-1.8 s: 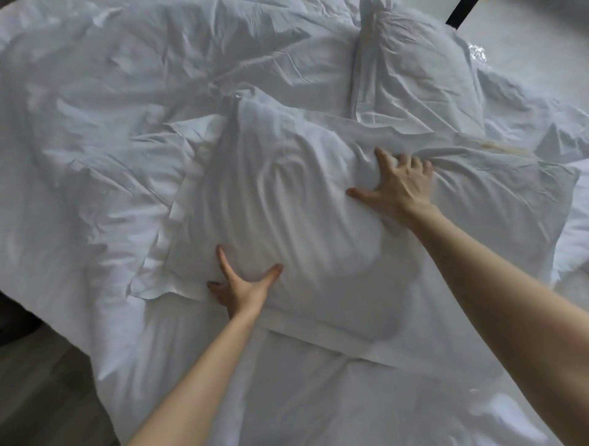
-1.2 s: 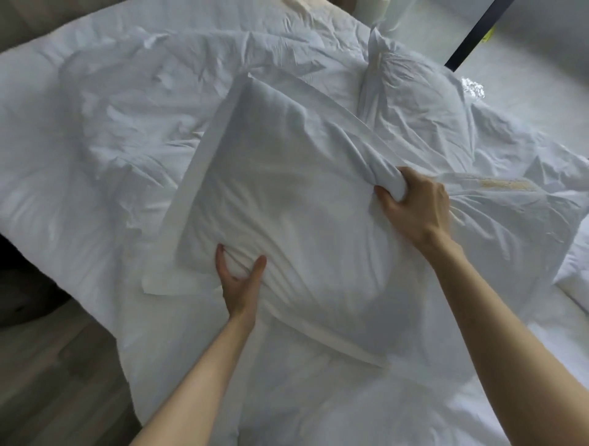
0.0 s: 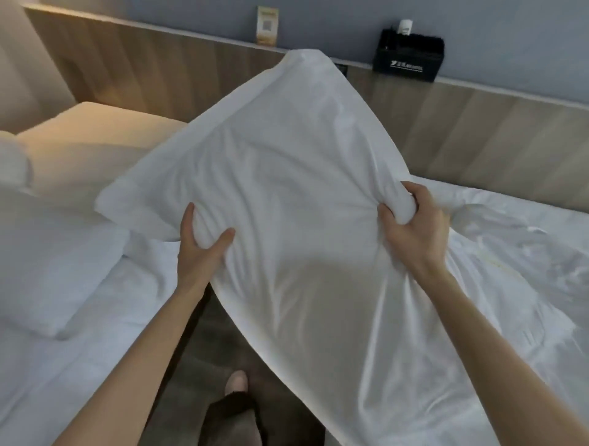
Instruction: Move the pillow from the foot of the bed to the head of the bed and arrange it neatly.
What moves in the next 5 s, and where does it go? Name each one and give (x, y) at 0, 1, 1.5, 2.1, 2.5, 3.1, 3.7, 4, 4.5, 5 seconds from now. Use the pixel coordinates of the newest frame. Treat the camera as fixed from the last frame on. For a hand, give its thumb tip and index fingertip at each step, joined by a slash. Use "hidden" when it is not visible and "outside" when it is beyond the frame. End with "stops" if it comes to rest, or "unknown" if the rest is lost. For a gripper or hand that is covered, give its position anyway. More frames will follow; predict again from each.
large white pillow: (327, 253) outside stops
left hand: (231, 226)/(191, 202) outside (59, 189)/(66, 170) (383, 231)/(396, 213) (527, 293)/(547, 283) outside outside outside outside (471, 336)/(480, 350)
right hand: (383, 204)/(398, 185) outside (119, 187)/(115, 161) (429, 268)/(442, 243) outside outside outside outside outside (489, 385)/(481, 387)

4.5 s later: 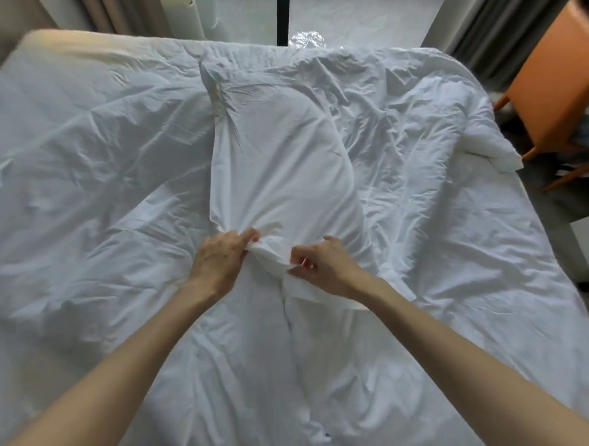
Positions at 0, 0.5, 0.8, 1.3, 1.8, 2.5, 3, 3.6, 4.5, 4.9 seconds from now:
wrinkled white pillow: (285, 179) (270, 260) (271, 270) (282, 259) (274, 271) outside hidden hidden hidden hidden
left hand: (249, 243)/(254, 237) (195, 379)/(212, 359) (205, 299)/(212, 279) (247, 225)/(219, 222) (217, 232)/(201, 227) outside unknown
right hand: (289, 266)/(295, 267) (262, 384)/(264, 386) (308, 283)/(311, 265) (313, 222)/(332, 224) (317, 218)/(320, 216) (182, 323)/(187, 325) unknown

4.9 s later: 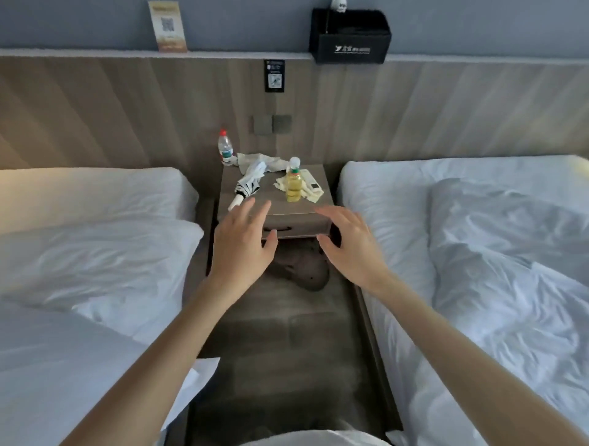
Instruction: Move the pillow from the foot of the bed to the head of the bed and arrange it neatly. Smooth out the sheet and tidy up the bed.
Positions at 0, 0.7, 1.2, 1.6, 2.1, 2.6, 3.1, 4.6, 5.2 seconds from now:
white duvet: (520, 313) (520, 313) (520, 313) (520, 313) (537, 243) outside outside (574, 196) outside
left hand: (274, 231)/(266, 203) (443, 191)/(448, 177) (446, 173)/(449, 163) (443, 189)/(445, 180) (440, 198)/(443, 189) (520, 190)/(528, 169) (523, 199)/(519, 197) (508, 140)/(511, 135) (508, 149)/(505, 148)
right hand: (321, 235)/(317, 206) (481, 224)/(490, 209) (474, 205)/(485, 200) (442, 214)/(457, 207) (451, 224)/(452, 224) (584, 236)/(585, 241) (575, 262)/(581, 261) (505, 165)/(509, 165) (560, 148)/(557, 156)

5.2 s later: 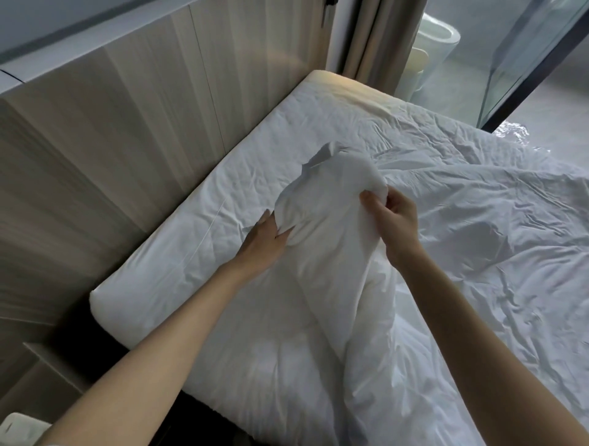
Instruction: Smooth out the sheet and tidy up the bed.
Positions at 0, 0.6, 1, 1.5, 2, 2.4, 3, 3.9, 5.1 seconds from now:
white duvet: (474, 294) (437, 316) (467, 440) outside outside outside (429, 315) stops
left hand: (297, 220)/(288, 202) (250, 211)/(242, 189) (222, 262)/(217, 230) (36, 338)/(81, 302) outside (70, 299)/(80, 265) (140, 359)/(135, 311) outside outside
right hand: (361, 195)/(364, 206) (299, 188)/(320, 158) (260, 362)/(301, 332) (147, 310)/(180, 341) (92, 312)/(118, 281) (181, 379)/(198, 333) (227, 439)/(238, 385) outside outside

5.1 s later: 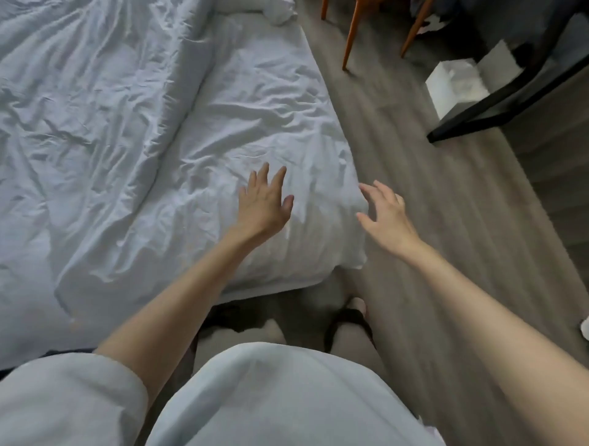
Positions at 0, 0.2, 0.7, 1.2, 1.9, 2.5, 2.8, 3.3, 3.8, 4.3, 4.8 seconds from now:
white duvet: (129, 147) (129, 147) (129, 147) (129, 147) (276, 150) (281, 113) (320, 87) (380, 106) (157, 125) stops
left hand: (289, 194)/(280, 164) (321, 195)/(303, 173) (330, 173)/(305, 164) (359, 187)/(322, 186) (350, 218)/(326, 204) (361, 202)/(365, 201) (407, 214)/(405, 218) (481, 209)/(483, 214) (462, 144)/(432, 144) outside outside
right hand: (359, 212)/(362, 183) (390, 197)/(387, 172) (377, 169)/(349, 149) (356, 159)/(325, 166) (341, 169)/(319, 174) (349, 166)/(340, 167) (399, 182)/(396, 178) (474, 182)/(470, 179) (460, 117)/(436, 118) outside outside

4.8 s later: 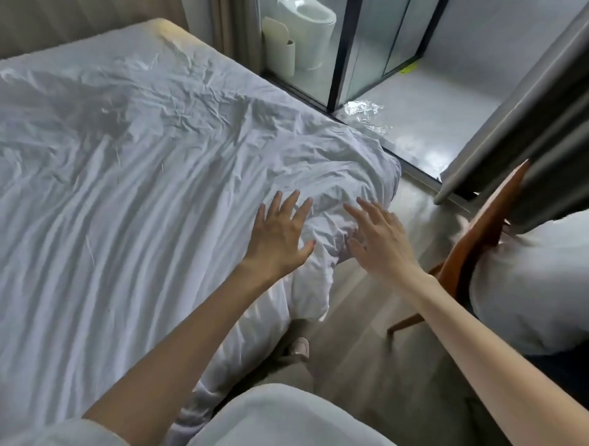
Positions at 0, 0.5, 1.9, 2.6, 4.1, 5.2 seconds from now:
white duvet: (156, 216) (156, 216) (156, 216) (156, 216) (377, 78) (371, 72)
left hand: (316, 235)/(308, 193) (348, 124)/(337, 99) (372, 109)/(353, 108) (389, 160)/(375, 167) (431, 125)/(430, 123) (407, 98)/(394, 101)
right hand: (349, 237)/(346, 201) (384, 123)/(382, 103) (379, 96)/(364, 93) (371, 144)/(363, 153) (395, 94)/(387, 93) (398, 82)/(389, 82)

